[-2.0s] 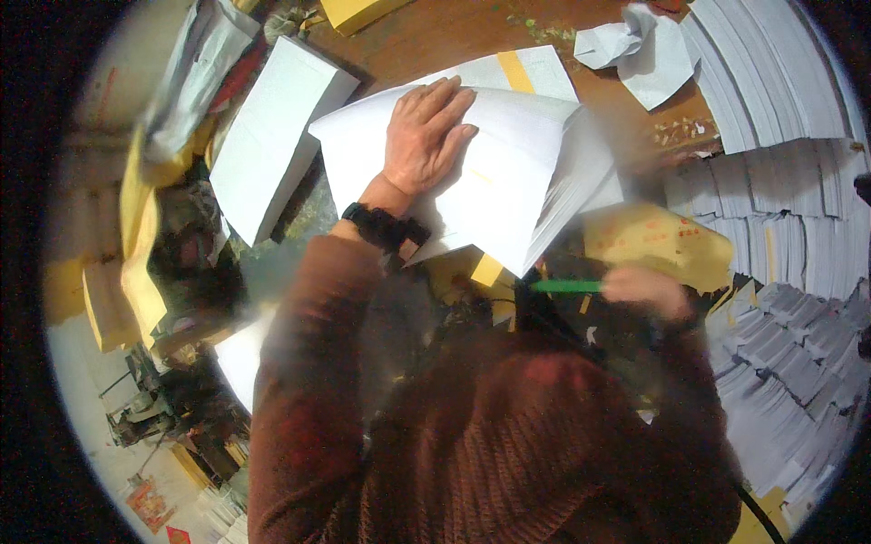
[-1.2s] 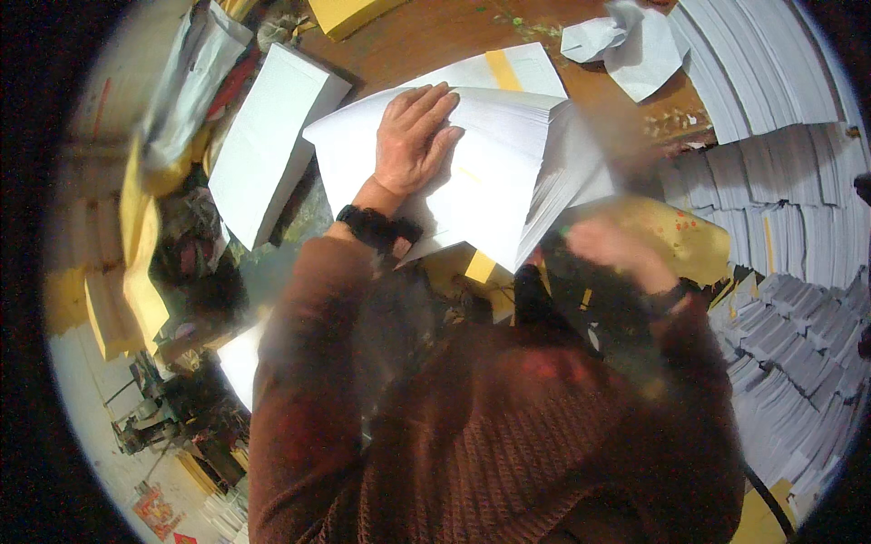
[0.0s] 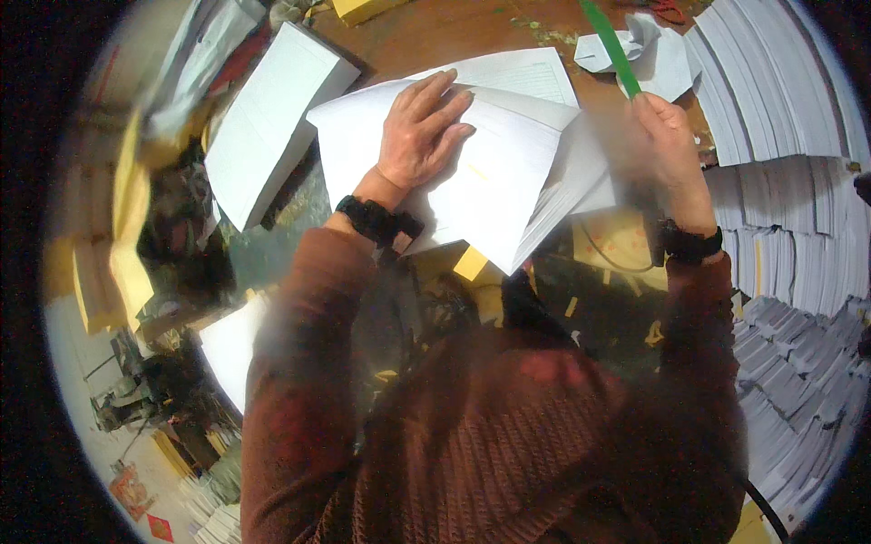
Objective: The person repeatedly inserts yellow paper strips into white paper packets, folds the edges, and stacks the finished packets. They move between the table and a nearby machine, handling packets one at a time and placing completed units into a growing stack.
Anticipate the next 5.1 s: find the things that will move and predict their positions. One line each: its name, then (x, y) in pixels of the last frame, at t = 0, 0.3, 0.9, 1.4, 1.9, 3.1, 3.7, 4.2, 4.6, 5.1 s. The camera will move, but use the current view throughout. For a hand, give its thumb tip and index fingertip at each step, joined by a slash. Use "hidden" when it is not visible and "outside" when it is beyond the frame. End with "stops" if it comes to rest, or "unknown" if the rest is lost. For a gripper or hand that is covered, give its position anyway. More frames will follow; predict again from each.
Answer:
green flat stick: (611, 48) (586, 45) (566, 242) (366, 301) (629, 202) (571, 65) (520, 172) (473, 270) (497, 235) (532, 184)
left hand: (467, 128)/(468, 100) (466, 125)/(469, 97) (470, 131)/(470, 99) (477, 136)/(475, 98) (476, 133)/(472, 96) (482, 138)/(471, 90) (477, 128)/(473, 93) stops
right hand: (637, 99)/(627, 119) (617, 93)/(611, 112) (575, 252)/(581, 259) (428, 304)/(435, 306) (627, 203)/(642, 212) (611, 105)/(619, 127) (489, 265)/(484, 258) (542, 269)/(552, 275) (632, 217)/(645, 229) (380, 291)/(386, 287)

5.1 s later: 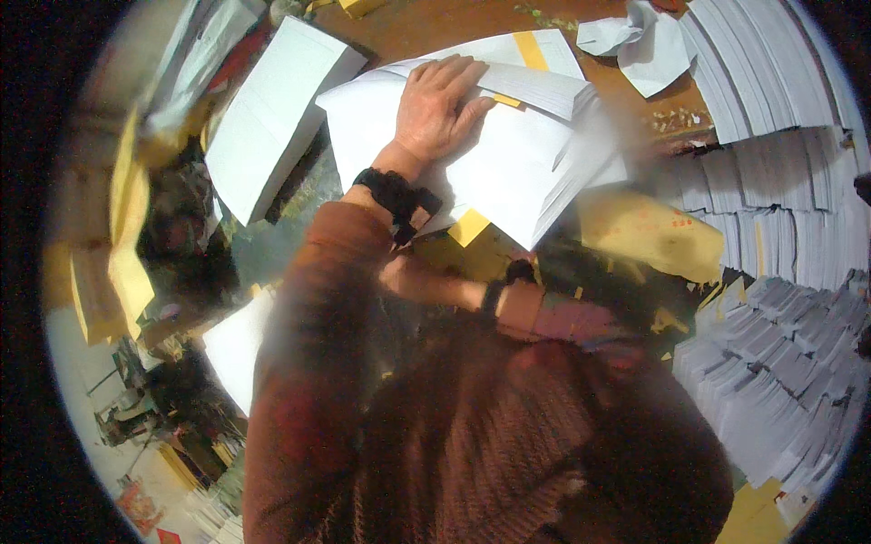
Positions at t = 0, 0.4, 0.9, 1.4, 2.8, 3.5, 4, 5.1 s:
green flat stick: (547, 158) (575, 114) (533, 22) (527, 33) (538, 19) (570, 29) hidden (534, 119)
white paper stack with yellow strips: (472, 139) (474, 140) (472, 142) (471, 140) (474, 141) (476, 141) (475, 141) (501, 119)
left hand: (488, 101)/(483, 69) (487, 105)/(486, 68) (479, 111)/(481, 79) (482, 111)/(459, 65) (481, 103)/(465, 58) (483, 102)/(465, 65) (483, 103)/(467, 65) (502, 15)/(494, 26)
right hand: (390, 281)/(395, 277) (591, 192)/(592, 209) (569, 59)/(566, 77) (565, 68)/(557, 83) (569, 61)/(570, 84) (604, 71)/(612, 89) (564, 231)/(574, 240) (569, 157)/(563, 159)

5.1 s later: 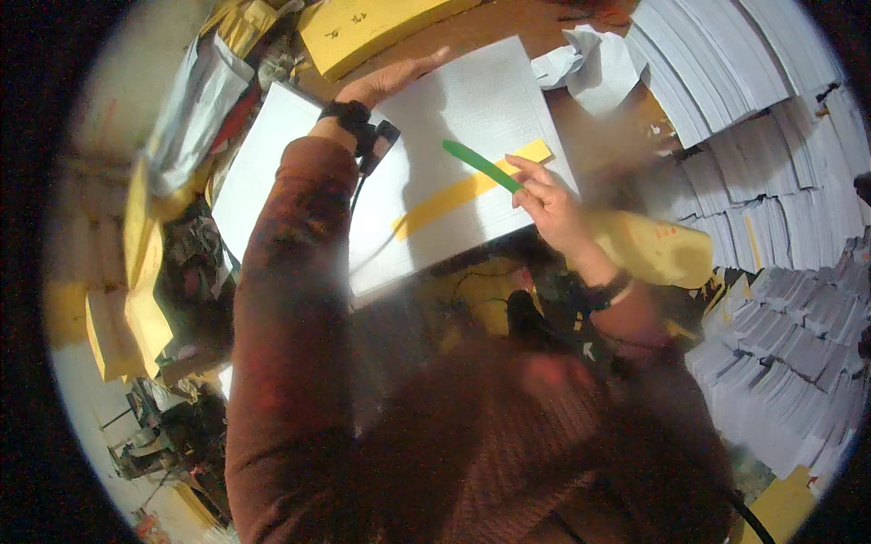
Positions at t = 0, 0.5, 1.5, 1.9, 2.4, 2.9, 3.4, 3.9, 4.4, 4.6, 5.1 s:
green flat stick: (483, 166) (562, 137) (529, 45) (600, 208) hidden hidden hidden (523, 90) (438, 279) (399, 318) hidden
white paper stack with yellow strips: (456, 170) (437, 186) (447, 176) stops
left hand: (447, 74)/(445, 82) (414, 137)/(433, 106) (418, 144)/(433, 115) (419, 140)/(430, 119) stops
right hand: (517, 195)/(514, 197) (563, 166)/(544, 181) (549, 88)/(545, 101) (605, 218)/(620, 227) (404, 304)/(411, 302) (585, 148)/(595, 160) (432, 296)/(442, 302) (579, 147)/(588, 163) (460, 286)/(467, 296) (423, 309)/(431, 308) (592, 151)/(605, 164)

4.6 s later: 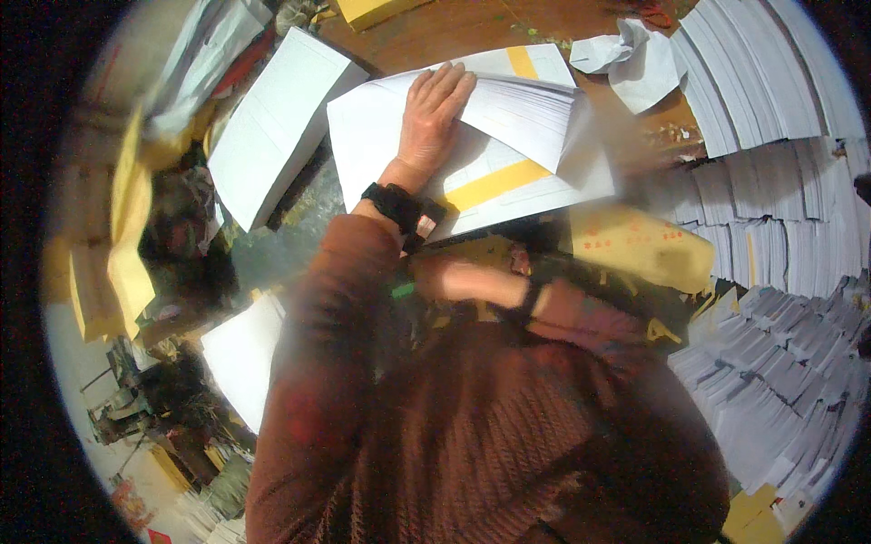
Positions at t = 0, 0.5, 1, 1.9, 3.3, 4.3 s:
green flat stick: (403, 290) hidden hidden (477, 242) (560, 109) hidden
white paper stack with yellow strips: (468, 143) (468, 141) (470, 142) (472, 138) (483, 160) (483, 160)
left hand: (457, 100)/(474, 79) (456, 99)/(473, 78) (457, 97)/(472, 72) (460, 98)/(471, 65) (285, 119)/(269, 115) (223, 181)/(235, 179)
right hand: (429, 283)/(438, 282) (626, 144)/(636, 159) (430, 276)/(438, 280) (503, 255)/(511, 265) (583, 152)/(575, 151) (286, 74)/(289, 57)

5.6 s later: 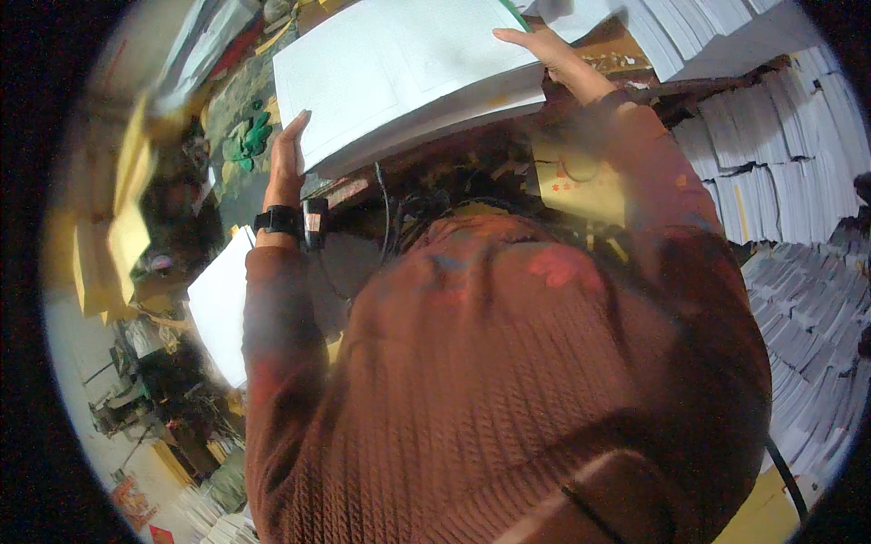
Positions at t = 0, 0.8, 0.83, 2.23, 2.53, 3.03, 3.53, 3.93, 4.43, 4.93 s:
green flat stick: (514, 14) (501, 8) (500, 8) hidden hidden hidden hidden hidden (657, 453) (651, 511)
white paper stack with yellow strips: (456, 125) (456, 125) (456, 125) (428, 135) (433, 135) hidden hidden hidden hidden hidden
thick white paper stack: (406, 75) (403, 73) (402, 73) (407, 73) (398, 67) (387, 96) (382, 130) (528, 247) (662, 410) (679, 461)
left hand: (302, 112)/(311, 110) (306, 110)/(310, 118) (305, 110)/(309, 118) (296, 119)/(306, 121) (293, 119)/(314, 118) (271, 119)/(295, 120) (273, 145)/(286, 124) (371, 171)/(389, 152) (694, 360)/(678, 352) (723, 420)/(712, 416)
right hand: (497, 36)/(508, 37) (492, 35)/(514, 33) (492, 36)/(515, 33) (539, 86)/(550, 79) (529, 101)/(540, 92) (534, 133)/(548, 128) (514, 149)/(528, 143) (604, 303)/(611, 293) (648, 443)/(648, 435) (655, 499)/(655, 491)

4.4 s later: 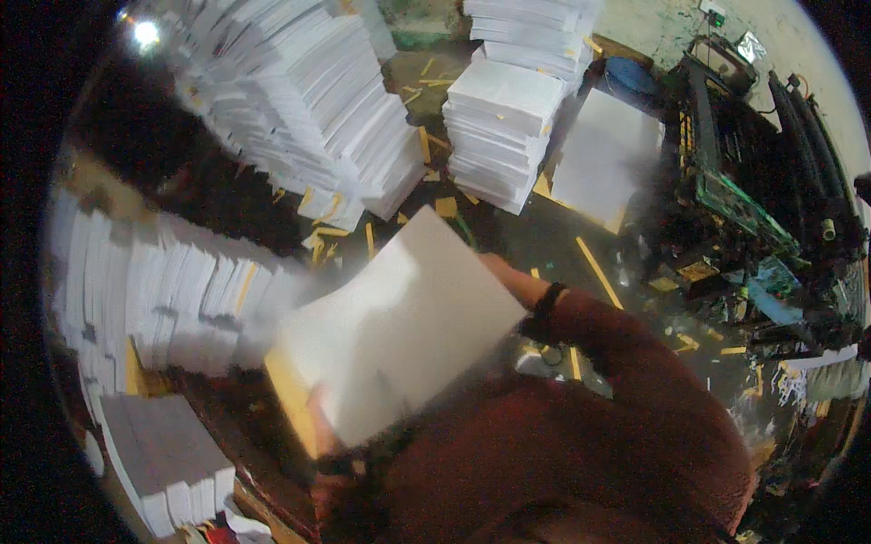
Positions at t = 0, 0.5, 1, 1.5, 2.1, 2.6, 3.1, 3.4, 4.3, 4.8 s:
green flat stick: (467, 233) (555, 122) (573, 114) (584, 109) (496, 140) (369, 202) (317, 363) (389, 446) (587, 322) (617, 247)
thick white paper stack: (397, 326) (472, 159) (502, 77) (505, 93) (531, 77) stops
left hand: (319, 384)/(339, 371) (391, 159)/(404, 166) (449, 48)/(456, 61) (461, 66)/(463, 76) (430, 133)/(421, 138) (422, 378)/(420, 374) (533, 393)/(541, 397) (575, 368)/(583, 369) (562, 176)/(560, 177) (659, 164)/(658, 163)
right hand: (456, 273)/(456, 266) (533, 140)/(528, 146) (564, 91)/(555, 95) (572, 123)/(565, 129) (493, 109)/(494, 115) (384, 192)/(391, 199) (319, 341)/(328, 335) (382, 421)/(387, 411) (565, 327)/(553, 326) (604, 256)/(597, 260)

